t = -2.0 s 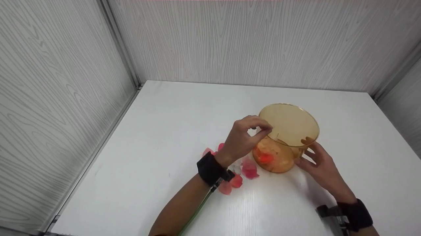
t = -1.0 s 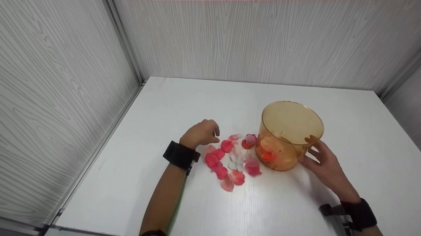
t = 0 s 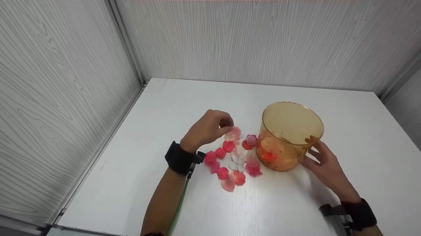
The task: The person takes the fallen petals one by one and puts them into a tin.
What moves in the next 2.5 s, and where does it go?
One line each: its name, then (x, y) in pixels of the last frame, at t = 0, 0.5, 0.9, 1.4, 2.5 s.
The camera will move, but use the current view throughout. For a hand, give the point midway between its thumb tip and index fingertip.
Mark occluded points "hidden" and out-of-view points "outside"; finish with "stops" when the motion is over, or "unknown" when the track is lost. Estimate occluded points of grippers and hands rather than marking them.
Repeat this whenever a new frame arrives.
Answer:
pale pink petal: (233, 134) (271, 118) (272, 138) hidden hidden
bright pink-red petal: (228, 146) (228, 146) (228, 146) (228, 146) (223, 135)
left hand: (233, 125) (263, 112) (270, 120) (235, 131) (223, 129)

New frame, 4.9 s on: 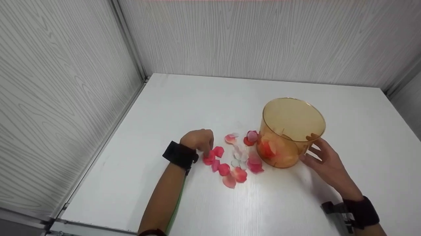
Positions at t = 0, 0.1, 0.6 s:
round deep pink petal: (209, 159) (210, 157) (226, 140)
small magenta petal: (216, 165) (216, 165) (228, 157)
left hand: (207, 151) (208, 150) (224, 135)

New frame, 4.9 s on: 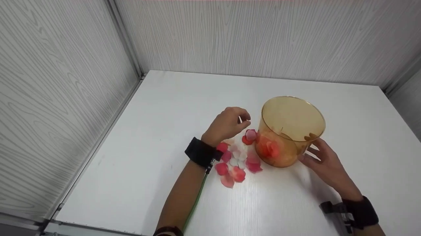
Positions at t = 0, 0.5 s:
left hand: (248, 119) (248, 130)

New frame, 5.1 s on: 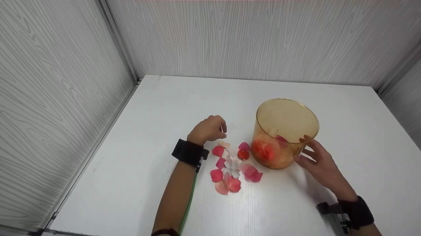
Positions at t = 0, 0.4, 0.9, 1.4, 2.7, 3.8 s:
pale peach petal: (224, 144) (227, 146) (235, 124) (266, 118) hidden hidden
dark red petal: (243, 155) (243, 155) (243, 155) (243, 155) (243, 155) (243, 108)
left hand: (223, 131) (222, 141) (233, 120) (262, 116) (237, 148) (240, 104)

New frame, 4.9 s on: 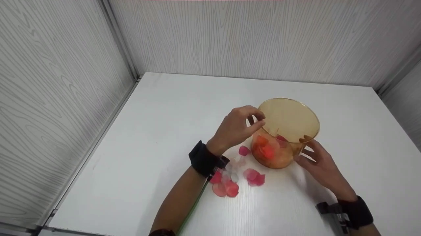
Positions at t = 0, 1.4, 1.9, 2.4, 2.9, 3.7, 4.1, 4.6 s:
thin whitish petal: hidden (231, 154) (231, 154) (229, 148) (238, 129) (265, 118) (269, 126) hidden
left hand: (262, 118) (230, 131) (228, 139) (229, 138) (237, 126) (258, 116) (265, 122) (257, 120)

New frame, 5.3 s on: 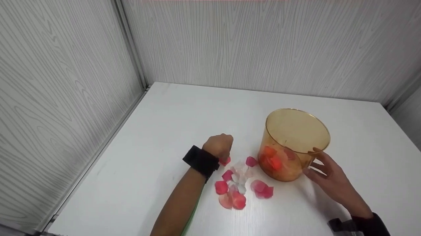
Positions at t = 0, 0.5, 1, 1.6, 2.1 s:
pink-red petal: (226, 161) (226, 161) (226, 161) (227, 166) (230, 138)
left hand: (222, 156) (222, 150) (222, 152) (225, 157) (228, 131)

